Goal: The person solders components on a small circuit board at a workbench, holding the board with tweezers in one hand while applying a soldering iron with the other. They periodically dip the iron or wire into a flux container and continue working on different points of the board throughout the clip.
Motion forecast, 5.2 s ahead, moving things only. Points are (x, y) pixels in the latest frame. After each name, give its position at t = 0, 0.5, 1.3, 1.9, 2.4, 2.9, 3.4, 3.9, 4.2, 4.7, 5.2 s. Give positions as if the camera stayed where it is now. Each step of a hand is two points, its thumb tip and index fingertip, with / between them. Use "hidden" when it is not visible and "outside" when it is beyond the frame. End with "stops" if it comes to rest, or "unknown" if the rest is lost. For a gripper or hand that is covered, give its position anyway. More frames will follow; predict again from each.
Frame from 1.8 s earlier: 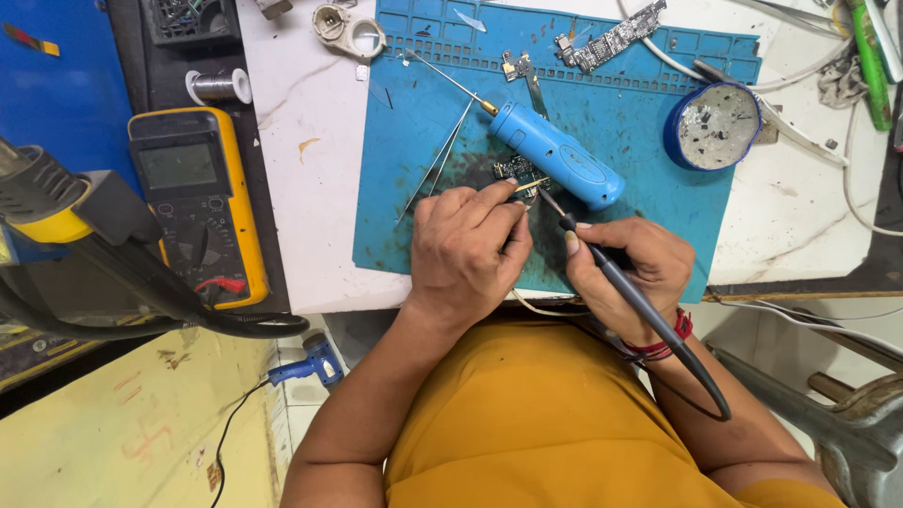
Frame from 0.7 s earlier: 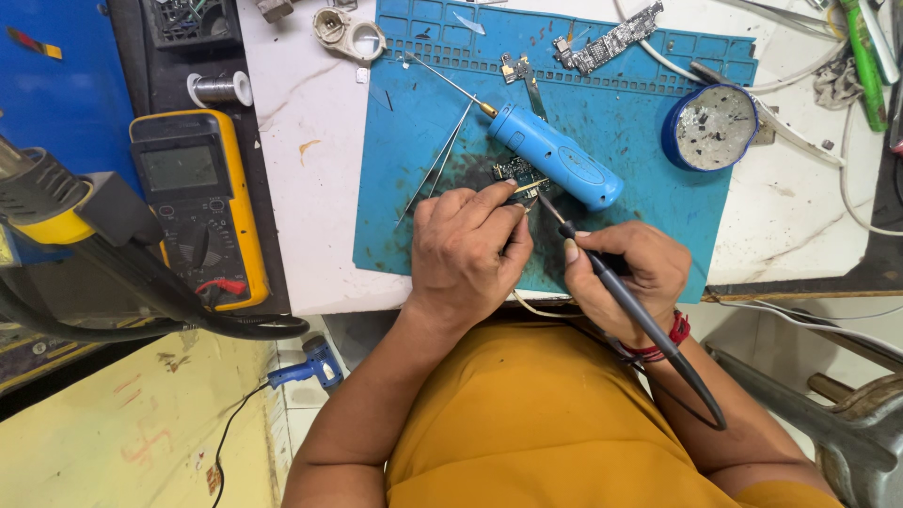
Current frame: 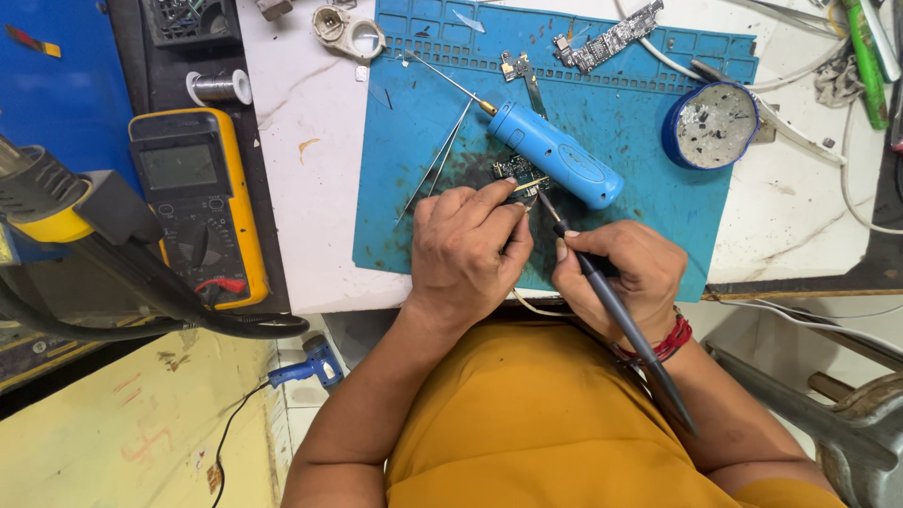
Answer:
black soldering iron: (600, 286) (604, 285) (604, 282) (599, 283) (600, 279) (600, 277) (613, 270) (640, 275) (634, 229) (598, 170) (671, 196)
blue electric tool with metal shaft: (553, 154) (553, 154) (553, 154) (553, 154) (553, 154) (553, 154) (553, 154) (553, 154) (553, 154) (538, 117) (539, 123)
right hand: (565, 249)/(579, 238) (566, 247)/(579, 236) (567, 244)/(582, 238) (562, 245)/(575, 239) (561, 243)/(573, 236) (561, 243)/(573, 236) (570, 232)/(578, 226) (604, 238)/(617, 225) (587, 205)/(612, 180) (566, 154)/(585, 114) (634, 197)/(688, 131)

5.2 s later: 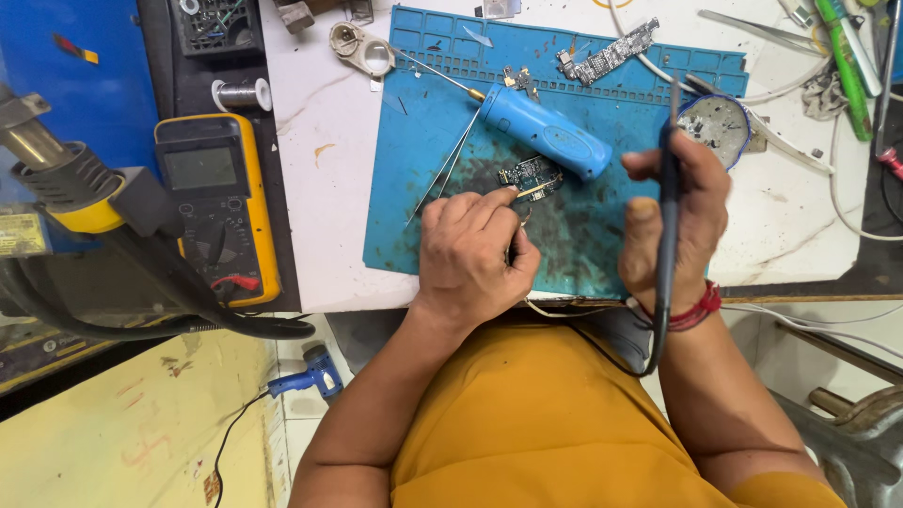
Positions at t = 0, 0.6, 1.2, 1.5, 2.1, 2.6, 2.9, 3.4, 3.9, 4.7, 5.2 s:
black soldering iron: (669, 205) (725, 235) (607, 246) (650, 240) (595, 251) (621, 242) (620, 259) (622, 274) (620, 279) (615, 281) (630, 270)
left hand: (519, 233)/(512, 225) (510, 224)/(509, 215) (517, 240)/(517, 235) (515, 238)/(512, 234) (517, 236)/(514, 235) (514, 233)/(512, 229) (511, 225)/(509, 221) (514, 233)/(506, 238) (516, 233)/(505, 245) (518, 232)/(506, 247) (527, 235)/(516, 246)
right hand: (633, 205)/(684, 143) (696, 213)/(727, 195) (557, 232)/(579, 204) (610, 210)/(641, 200) (551, 228)/(572, 222) (588, 209)/(608, 200) (582, 231)/(610, 206) (583, 243)/(592, 241) (577, 246)/(586, 245) (571, 248)/(585, 248) (572, 235)/(583, 229)

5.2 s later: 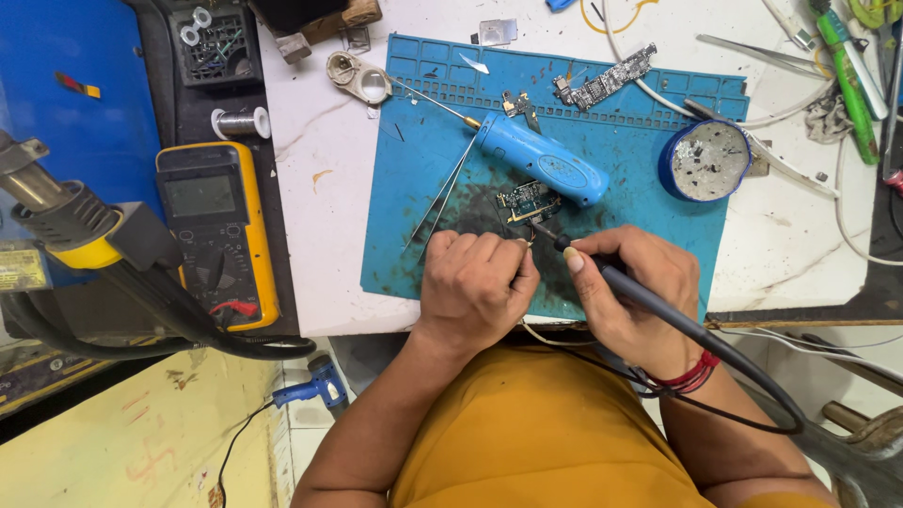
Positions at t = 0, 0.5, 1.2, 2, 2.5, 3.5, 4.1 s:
left hand: (528, 252)/(517, 263) (534, 252)/(525, 249) (538, 250)/(530, 245) (533, 254)/(526, 246) (537, 251)/(530, 244) stops
right hand: (573, 253)/(584, 247) (573, 262)/(582, 245) (571, 257)/(583, 238) (582, 257)/(594, 246) (600, 262)/(620, 246) (588, 261)/(602, 257) (581, 256)/(598, 252)

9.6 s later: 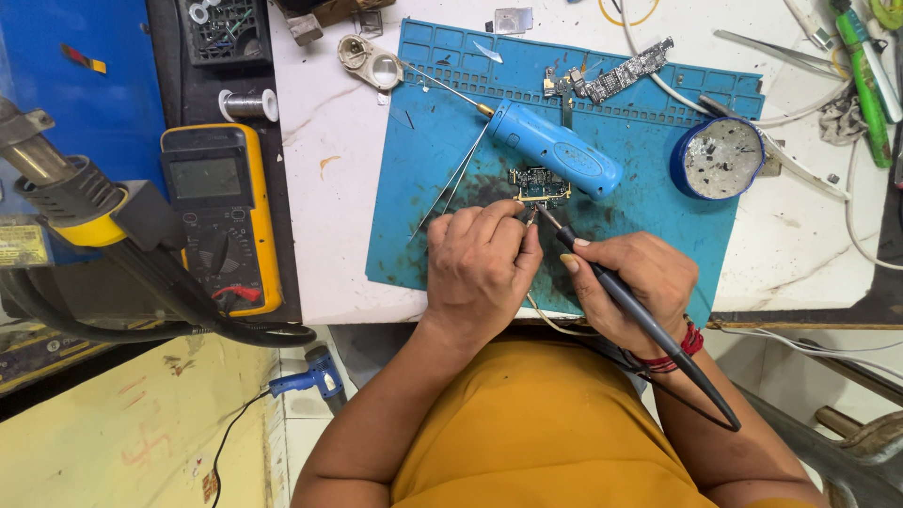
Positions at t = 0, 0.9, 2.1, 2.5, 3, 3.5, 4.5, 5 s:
black soldering iron: (615, 288) (611, 287) (608, 290) (617, 290) (634, 282) (621, 269) (619, 312) (618, 308)
left hand: (532, 233)/(519, 236) (530, 233)/(517, 238) (530, 236)/(518, 239) (527, 236)/(515, 238) (535, 238)/(525, 235) (550, 257)/(541, 252) (528, 245)/(517, 246) (529, 247)/(519, 246)
right hand: (569, 256)/(584, 250) (570, 256)/(582, 249) (568, 256)/(580, 253) (575, 256)/(591, 255) (594, 247)/(599, 231) (583, 245)/(602, 234) (587, 278)/(597, 274) (583, 276)/(593, 271)

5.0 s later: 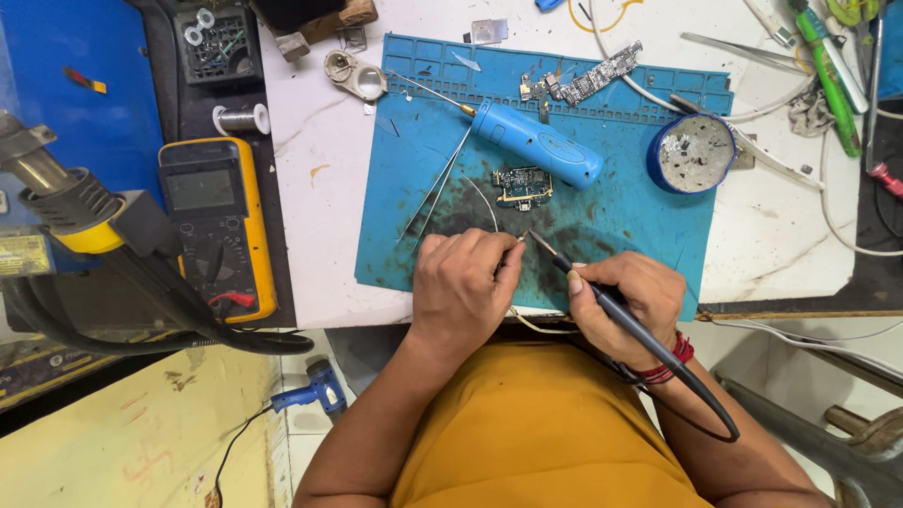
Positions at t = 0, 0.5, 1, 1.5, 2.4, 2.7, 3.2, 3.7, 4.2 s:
black soldering iron: (611, 308) (611, 306) (618, 304) (616, 299) (614, 296) (619, 284) (611, 282) (600, 280) (622, 285)
left hand: (521, 251)/(511, 250) (522, 248)/(511, 248) (521, 250)/(511, 249) (523, 250)/(513, 249) (513, 251)/(505, 251) (522, 258)/(512, 255) (528, 268)/(518, 265) (525, 268)/(515, 265) (539, 279)/(523, 276)
right hand: (575, 277)/(585, 272) (574, 276)/(585, 269) (580, 274)/(590, 269) (579, 266)/(585, 262) (581, 265)/(591, 258) (572, 267)/(593, 238) (575, 252)/(591, 244) (555, 268)/(580, 266) (580, 264)/(602, 252)

